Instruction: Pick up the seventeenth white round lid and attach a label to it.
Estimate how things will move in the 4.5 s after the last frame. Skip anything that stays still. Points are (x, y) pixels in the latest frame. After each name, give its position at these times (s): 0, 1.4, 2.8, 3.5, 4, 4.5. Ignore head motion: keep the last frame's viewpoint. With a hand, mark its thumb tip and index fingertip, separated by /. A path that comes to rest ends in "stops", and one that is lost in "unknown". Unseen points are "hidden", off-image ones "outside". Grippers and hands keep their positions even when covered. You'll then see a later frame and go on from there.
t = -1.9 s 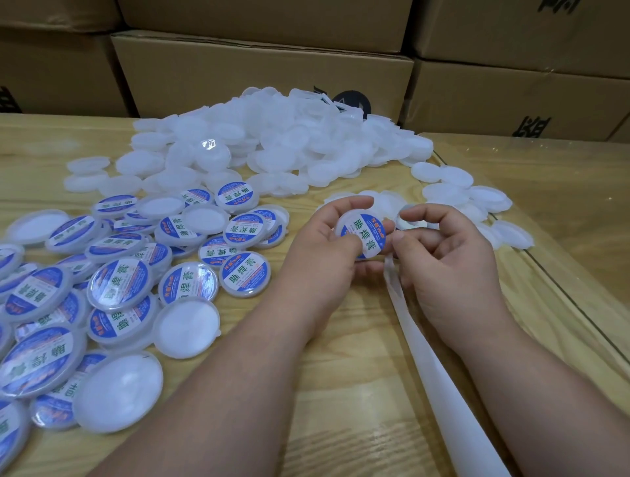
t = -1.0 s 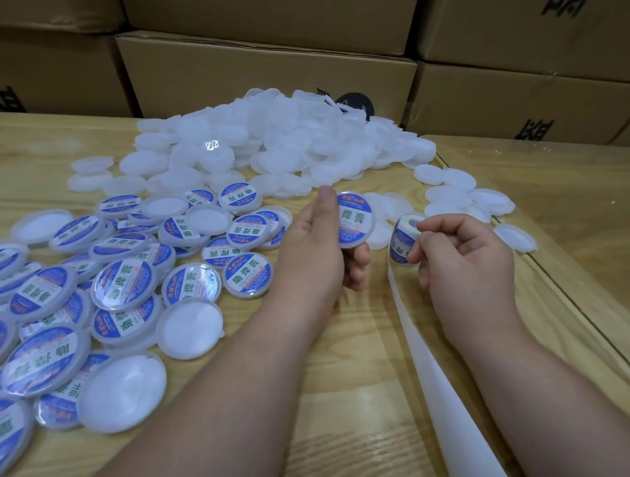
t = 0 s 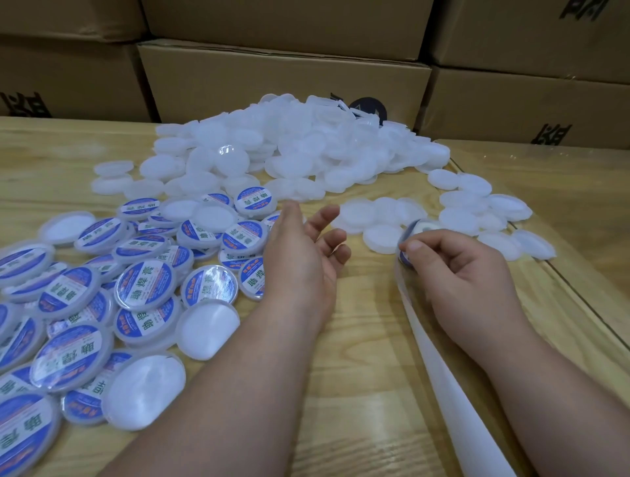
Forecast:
white round lid: (384, 238) (395, 256) hidden hidden (395, 268) (386, 255)
label roll with backing strip: (420, 239) (428, 241) (468, 244) (462, 237) stops
left hand: (294, 201)/(304, 200) (401, 279)/(425, 248) (429, 310)/(434, 321) (408, 292)/(449, 281) (394, 275)/(408, 251) (393, 260)/(385, 258)
right hand: (408, 242)/(401, 252) (437, 251)/(418, 237) (458, 253)/(465, 221) (443, 254)/(437, 268) (430, 259)/(426, 276) (426, 244)/(434, 274)

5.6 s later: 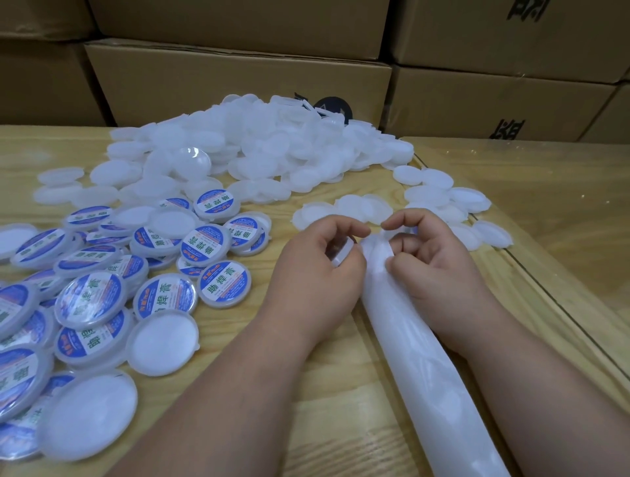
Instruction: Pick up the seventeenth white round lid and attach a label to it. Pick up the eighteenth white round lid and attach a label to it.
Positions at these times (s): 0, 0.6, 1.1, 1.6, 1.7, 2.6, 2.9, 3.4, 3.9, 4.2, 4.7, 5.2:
white round lid: (343, 251) (321, 238) (321, 237) (328, 250) (327, 246) (346, 240) (347, 243) (347, 240) (335, 235) (325, 231) (299, 211) (216, 234)
label roll with backing strip: (402, 236) (397, 228) (394, 223) (405, 219) (406, 218) (423, 224) (423, 225) (422, 225) (423, 224) (403, 239) (405, 229) (406, 227)
round blue label: (374, 246) (365, 233) (371, 239) (371, 221) (373, 224) (355, 245) (357, 247) (350, 241) (336, 236) (326, 232) (300, 211) (216, 233)
left hand: (359, 246)/(374, 233) (337, 232)/(356, 221) (343, 229)/(363, 229) (317, 236)/(357, 208) (316, 234)/(335, 201) (343, 246)/(369, 221) (354, 235)/(373, 225) (344, 259)/(372, 220) (349, 243)/(356, 208) (299, 194)/(326, 197) (318, 200)/(329, 201) (211, 204)/(231, 205)
right hand: (389, 261)/(380, 230) (389, 246)/(391, 230) (385, 244)/(385, 230) (383, 238)/(387, 241) (392, 236)/(393, 244) (373, 253)/(369, 267) (373, 251)/(367, 265) (372, 247)/(364, 254) (372, 251)/(355, 233) (390, 242)/(378, 223) (401, 239)/(396, 237) (399, 241)/(393, 240)

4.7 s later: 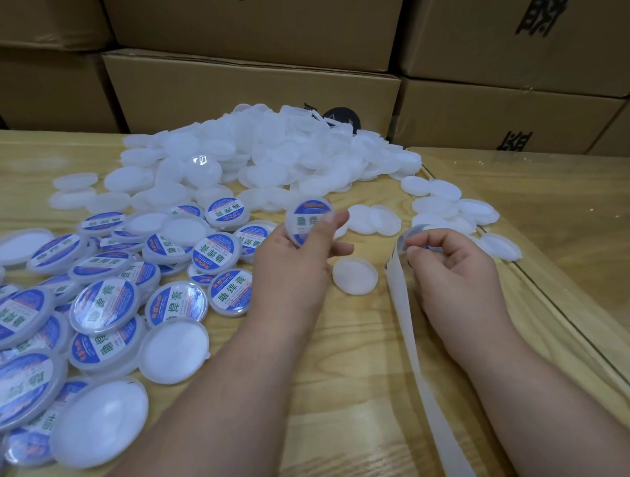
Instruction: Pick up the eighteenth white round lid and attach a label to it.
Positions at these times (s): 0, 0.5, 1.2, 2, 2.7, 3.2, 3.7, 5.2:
white round lid: (310, 221) (226, 242) stops
white round lid: (354, 275) (354, 275) (354, 275) (365, 281) (367, 287) (369, 292) (366, 270) (319, 245)
label roll with backing strip: (414, 241) (415, 239) (422, 235) (429, 236) (430, 236) (431, 235) (430, 235) (406, 236)
round blue label: (311, 221) (226, 241) stops
round blue label: hidden hidden hidden hidden (400, 252) (400, 251) (400, 251) (356, 261)
left hand: (329, 211)/(340, 212) (223, 213)/(242, 213) (280, 210)/(244, 170) (378, 286)/(381, 247) (357, 291)/(386, 260) (379, 301)/(394, 252) (386, 271)/(373, 225) (336, 251)/(350, 234)
right hand: (411, 250)/(405, 249) (408, 253)/(402, 252) (399, 237)/(402, 256) (399, 259)/(396, 252) (402, 263)/(396, 255) (400, 262)/(394, 253) (401, 262)/(394, 252) (406, 282)/(384, 248)

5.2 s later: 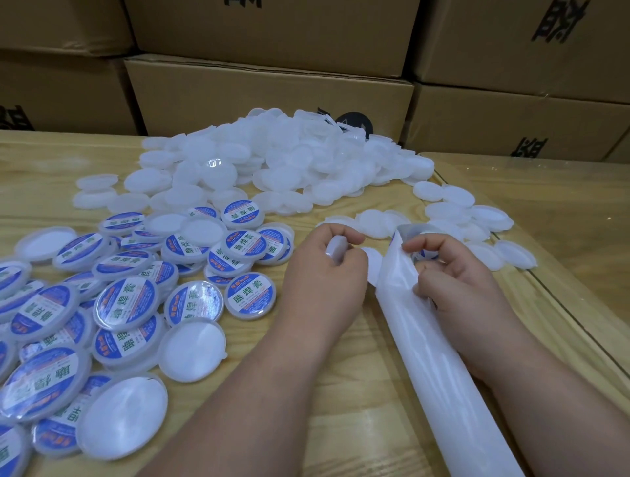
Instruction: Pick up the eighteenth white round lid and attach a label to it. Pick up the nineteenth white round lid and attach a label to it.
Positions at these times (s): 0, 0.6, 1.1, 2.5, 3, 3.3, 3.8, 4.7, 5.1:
white round lid: (337, 249) (337, 249) (335, 247) (372, 254) (372, 256) (363, 248) (350, 243) (251, 225) (245, 233)
label roll with backing strip: (421, 242) (418, 258) (419, 266) (421, 251) (421, 252) (416, 255) (417, 255) (417, 249) (417, 248)
round blue label: (371, 266) (382, 257) (380, 257) (378, 257) (376, 256) (364, 249) (349, 243) (251, 225) (245, 232)
left hand: (351, 255)/(365, 239) (358, 256)/(371, 237) (355, 252)/(372, 234) (372, 247)/(402, 226) (366, 268)/(401, 231) (367, 263)/(387, 221) (383, 238)/(380, 223) (276, 206)/(285, 204) (287, 201)/(300, 199)
right hand: (421, 287)/(399, 253) (400, 271)/(401, 247) (388, 280)/(390, 262) (397, 257)/(409, 239) (400, 258)/(406, 241) (412, 251)/(403, 239) (433, 249)/(421, 241) (432, 255)/(420, 247) (431, 254)/(419, 246)

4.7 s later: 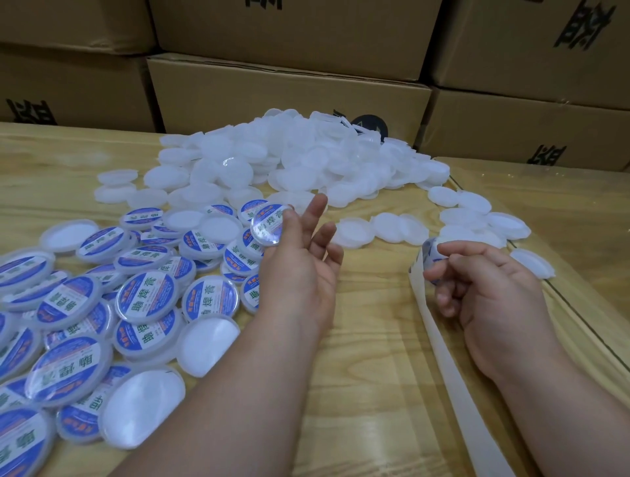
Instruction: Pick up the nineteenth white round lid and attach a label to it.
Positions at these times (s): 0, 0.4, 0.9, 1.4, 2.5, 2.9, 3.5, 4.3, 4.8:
white round lid: (353, 232) (353, 232) (353, 232) (353, 232) hidden hidden (386, 272) (411, 285) (411, 285)
label roll with backing strip: (436, 254) (435, 253) (436, 254) (441, 256) (462, 259) (458, 257) (459, 251) (441, 249) (451, 243)
small bunch of white lids: (399, 228) (399, 228) (399, 228) (399, 228) (418, 257) (414, 299) (393, 314) stops
left hand: (295, 206)/(304, 205) (306, 202)/(319, 200) (296, 208)/(307, 194) (400, 278)/(403, 220) (425, 264)/(408, 233) (411, 323)/(400, 251) (390, 254)/(395, 244) (405, 289)/(425, 286) (411, 289)/(427, 285)
right hand: (451, 261)/(439, 252) (450, 260)/(438, 252) (449, 260)/(440, 251) (453, 266)/(442, 260) (463, 267)/(447, 264) (421, 262)/(434, 290) (445, 291)/(425, 263) (445, 296)/(406, 256) (411, 278)/(423, 304)

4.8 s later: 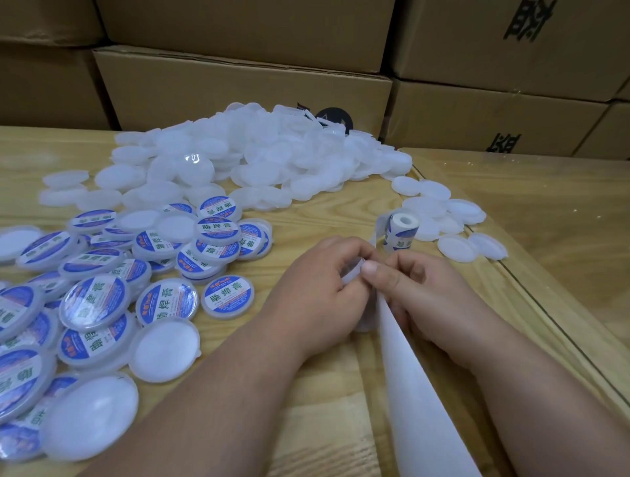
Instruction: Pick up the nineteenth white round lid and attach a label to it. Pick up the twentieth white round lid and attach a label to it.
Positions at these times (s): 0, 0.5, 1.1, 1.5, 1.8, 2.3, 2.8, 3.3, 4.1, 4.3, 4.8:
white round lid: (352, 271) (351, 275) (349, 278) (322, 245) (302, 234) (308, 236) (313, 240) (307, 236) (320, 236) (327, 243) (340, 246)
round blue label: hidden (380, 264) (380, 259) (355, 259) (342, 241) (352, 244) (353, 260) (351, 252) (382, 226) (365, 240) (351, 250)
left hand: (366, 276)/(381, 271) (379, 273)/(374, 268) (384, 269)/(376, 275) (336, 250)/(352, 230) (319, 238)/(338, 224) (329, 239)/(348, 226) (338, 244)/(357, 235) (331, 237)/(350, 229) (306, 206)/(333, 206) (318, 246)/(352, 221) (337, 255)/(365, 229)
right hand: (362, 265)/(378, 290) (387, 275)/(385, 287) (385, 269)/(380, 278) (399, 270)/(391, 285) (400, 269)/(398, 274) (375, 260)/(377, 238) (374, 262)/(369, 241) (371, 266)/(362, 242) (393, 238)/(401, 218) (384, 248)/(389, 222) (373, 253)/(379, 226)

